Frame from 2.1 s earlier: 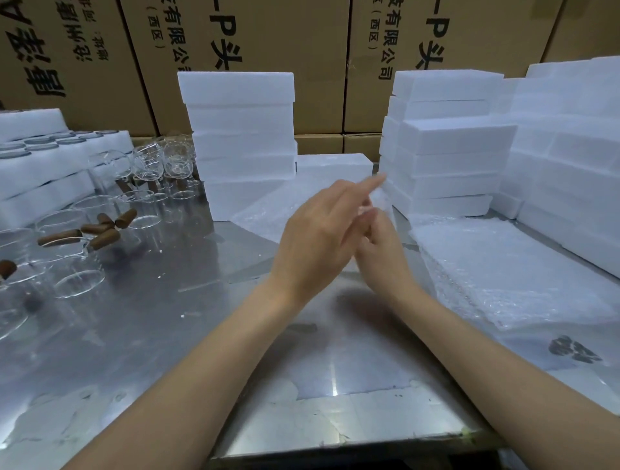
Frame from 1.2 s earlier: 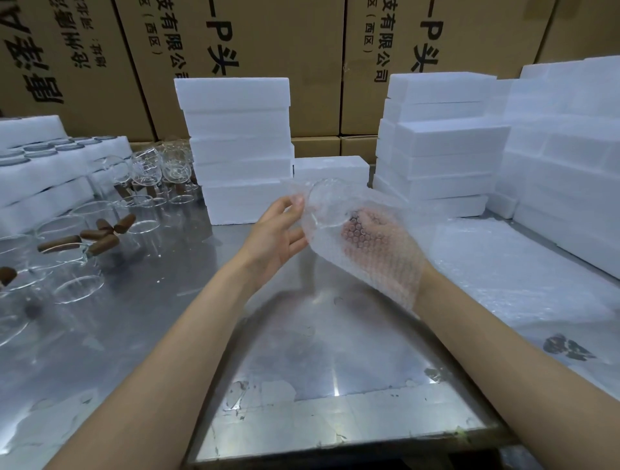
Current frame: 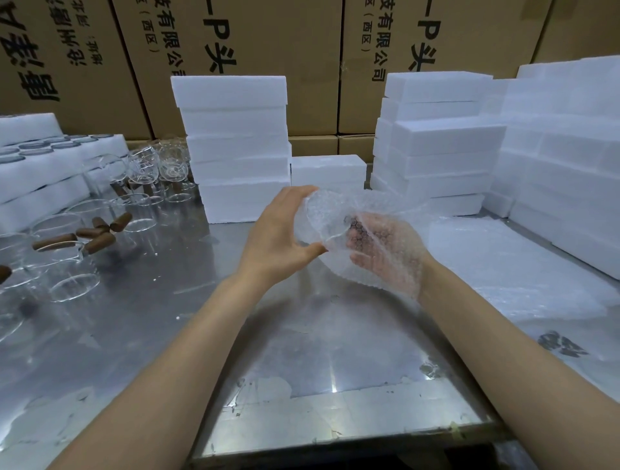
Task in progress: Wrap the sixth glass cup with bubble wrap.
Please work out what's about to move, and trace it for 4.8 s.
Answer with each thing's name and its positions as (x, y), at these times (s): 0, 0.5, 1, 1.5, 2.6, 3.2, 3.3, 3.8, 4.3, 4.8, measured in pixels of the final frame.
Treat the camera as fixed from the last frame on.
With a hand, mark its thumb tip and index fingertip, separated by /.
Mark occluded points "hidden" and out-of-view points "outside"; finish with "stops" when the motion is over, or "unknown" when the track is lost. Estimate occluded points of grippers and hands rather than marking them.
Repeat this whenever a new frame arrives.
glass cup with wooden handle: (325, 219) (317, 230) (276, 196) (316, 225) (325, 248) (325, 252) stops
bubble wrap bag: (360, 235) (347, 240) (288, 159) (344, 198) (335, 220) (321, 232) (320, 228) (317, 233) (323, 243) (324, 247)
left hand: (334, 239)/(318, 189) (332, 249)/(324, 212) (281, 188)/(278, 191) (335, 243)/(324, 224) (340, 263)/(325, 227) (340, 261)/(342, 232) (340, 256)/(339, 227) (336, 252)/(332, 226) (340, 256)/(325, 226) (331, 247)/(319, 240)
right hand: (352, 217)/(347, 221) (350, 216)/(341, 220) (373, 183)/(379, 183) (387, 198)/(386, 209) (355, 227)/(345, 221) (362, 249)/(334, 239) (357, 248)/(335, 243) (348, 241)/(333, 228) (350, 244)/(331, 239) (352, 247)/(329, 239)

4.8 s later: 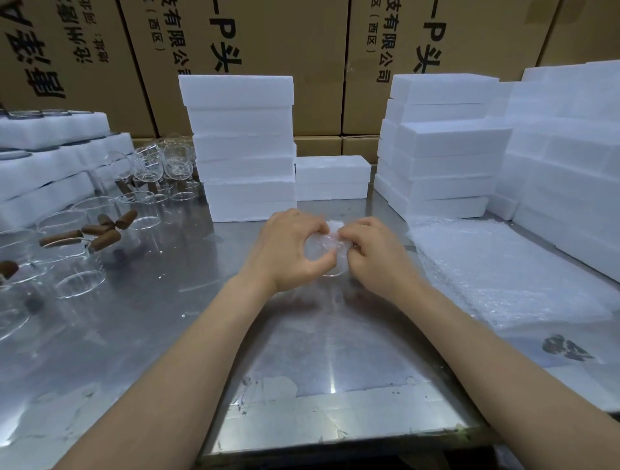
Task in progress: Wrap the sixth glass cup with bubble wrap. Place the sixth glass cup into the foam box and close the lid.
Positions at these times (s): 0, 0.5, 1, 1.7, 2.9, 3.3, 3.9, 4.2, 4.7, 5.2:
glass cup with wooden handle: (327, 253) (325, 252) (333, 248) (349, 252) (343, 256) stops
bubble wrap bag: (328, 247) (326, 247) (334, 243) (353, 249) (348, 255) stops
white foam box base: (331, 191) (331, 191) (331, 191) (331, 191) (333, 188) (333, 189) (337, 196) (339, 208) (337, 226) (339, 240)
white foam box lid: (332, 169) (332, 169) (332, 169) (332, 169) (333, 168) (333, 168) (338, 173) (340, 181) (338, 196) (340, 207)
left hand: (337, 247)/(324, 241) (335, 239)/(318, 239) (347, 255)/(323, 257) (369, 253)/(357, 249) (313, 201)/(308, 191) (314, 201)/(299, 185) (309, 212)/(307, 201) (305, 232)/(306, 212) (288, 240)/(295, 231) (275, 241)/(294, 224)
right hand: (356, 247)/(334, 240) (350, 248)/(322, 230) (348, 244)/(337, 217) (381, 216)/(366, 218) (368, 196)/(366, 189) (368, 195)/(367, 188) (375, 200)/(368, 195) (382, 211)/(371, 201) (390, 234)/(375, 227) (405, 235)/(391, 235)

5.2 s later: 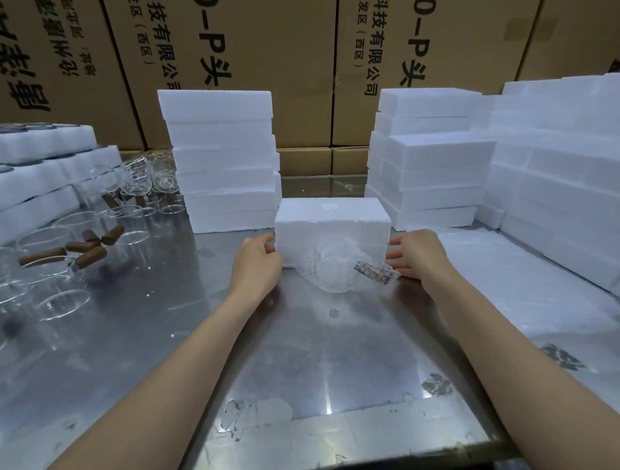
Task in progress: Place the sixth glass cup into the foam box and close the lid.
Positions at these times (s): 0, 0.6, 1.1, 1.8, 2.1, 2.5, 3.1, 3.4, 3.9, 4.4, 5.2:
glass cup with wooden handle: (336, 267) (336, 267) (336, 267) (304, 208) (317, 218) (316, 228) (322, 228) hidden hidden hidden hidden
bubble wrap bag: (341, 266) (341, 266) (341, 266) (316, 206) (326, 216) (323, 227) (330, 227) hidden hidden hidden hidden
white foam box lid: (332, 219) (335, 221) (401, 155) (431, 161) (430, 160) (423, 161) (383, 170) (346, 198) (333, 217) stops
left hand: (267, 255)/(286, 236) (269, 244)/(278, 225) (316, 230)/(302, 187) (327, 206)/(298, 174) (337, 217)/(319, 194) (333, 230)/(321, 207) (322, 201)/(323, 201) (267, 204)/(278, 205) (290, 199)/(281, 191) (286, 210)/(284, 199) (308, 209)/(312, 218)
right hand: (397, 246)/(383, 246) (386, 204)/(381, 233) (431, 194)/(411, 198) (436, 203)/(412, 202) (436, 204)/(413, 201) (433, 204)/(409, 203) (413, 203)/(395, 204) (395, 199)/(391, 206) (379, 205)/(379, 213) (372, 211)/(377, 224) (377, 210)/(375, 221)

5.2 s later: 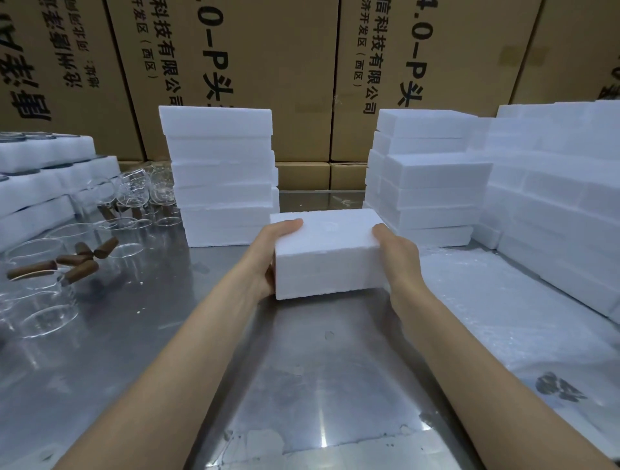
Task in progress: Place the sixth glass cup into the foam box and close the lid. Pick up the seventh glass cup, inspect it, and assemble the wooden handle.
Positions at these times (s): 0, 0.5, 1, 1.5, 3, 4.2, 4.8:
white foam box base: (330, 279) (364, 233) (443, 138) (442, 149) stops
white foam box lid: (328, 239) (362, 196) (447, 100) (444, 120) stops
glass cup with wooden handle: (122, 238) (122, 238) (122, 238) (122, 238) (122, 238) (117, 243) (253, 268)
left hand: (306, 227)/(309, 235) (332, 180)/(324, 197) (405, 125)/(401, 123) (412, 138)/(409, 142) (237, 218)/(226, 200) (137, 261)/(135, 253) (280, 265)/(290, 255)
right hand: (374, 229)/(373, 240) (402, 186)/(411, 200) (484, 82)/(483, 114) (492, 95)/(495, 134) (324, 253)/(312, 258) (313, 257)/(298, 259) (300, 248)/(296, 266)

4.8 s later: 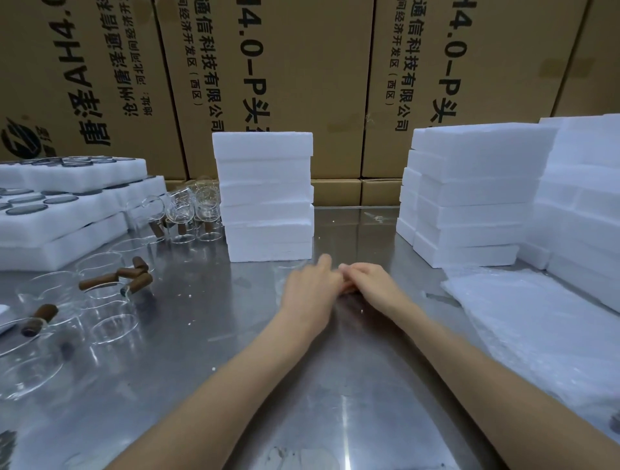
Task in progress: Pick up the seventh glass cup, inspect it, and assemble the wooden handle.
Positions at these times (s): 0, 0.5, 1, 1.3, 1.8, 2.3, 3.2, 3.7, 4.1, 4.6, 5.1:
glass cup with wooden handle: (294, 284) (365, 255) (337, 254) (333, 254) (339, 253) (347, 250) (345, 259) (347, 249) (345, 256) (356, 256) (362, 244)
left hand: (320, 282)/(330, 272) (383, 297)/(393, 297) (359, 260)/(330, 222) (362, 258)/(332, 232) (329, 229)/(338, 239) (343, 264)/(340, 232) (358, 260)/(340, 245) (372, 254)/(347, 223) (344, 230)/(348, 231) (347, 250)/(350, 233) (366, 265)/(356, 218)
right hand: (339, 266)/(336, 284) (370, 269)/(368, 280) (353, 268)/(349, 253) (353, 269)/(348, 252) (356, 263)/(349, 250) (364, 263)/(354, 252) (368, 255)/(358, 264) (366, 255)/(359, 276) (365, 255)/(357, 278) (378, 258)/(376, 278) (380, 255)/(375, 272)

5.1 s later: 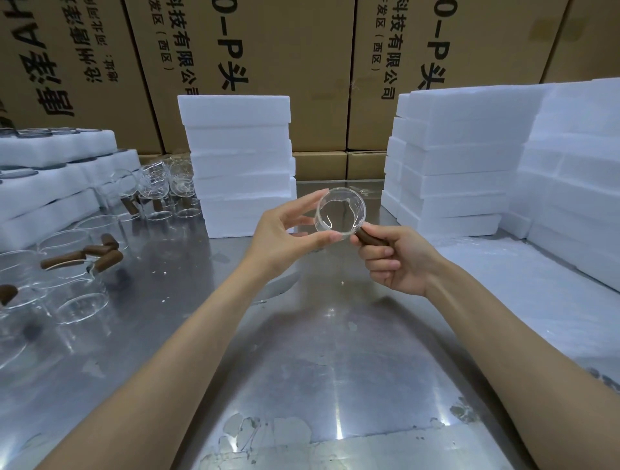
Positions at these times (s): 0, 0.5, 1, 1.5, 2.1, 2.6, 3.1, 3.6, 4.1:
glass cup with wooden handle: (340, 213) (319, 221) (324, 223) (325, 236) (305, 222) (322, 222) (328, 219) (337, 211) (326, 215)
left hand: (344, 235)/(333, 186) (349, 228)/(310, 203) (321, 195)/(313, 197) (337, 249)/(334, 234) (324, 220)/(308, 215) (338, 255)/(306, 190) (331, 240)/(315, 198) (337, 243)/(307, 185) (324, 234)/(312, 186)
right hand: (360, 225)/(354, 242) (343, 227)/(329, 248) (344, 225)/(338, 241) (344, 240)/(348, 258) (364, 198)/(357, 221) (362, 212)/(361, 214) (345, 222)/(346, 222) (351, 225)/(331, 232) (343, 218)/(337, 222)

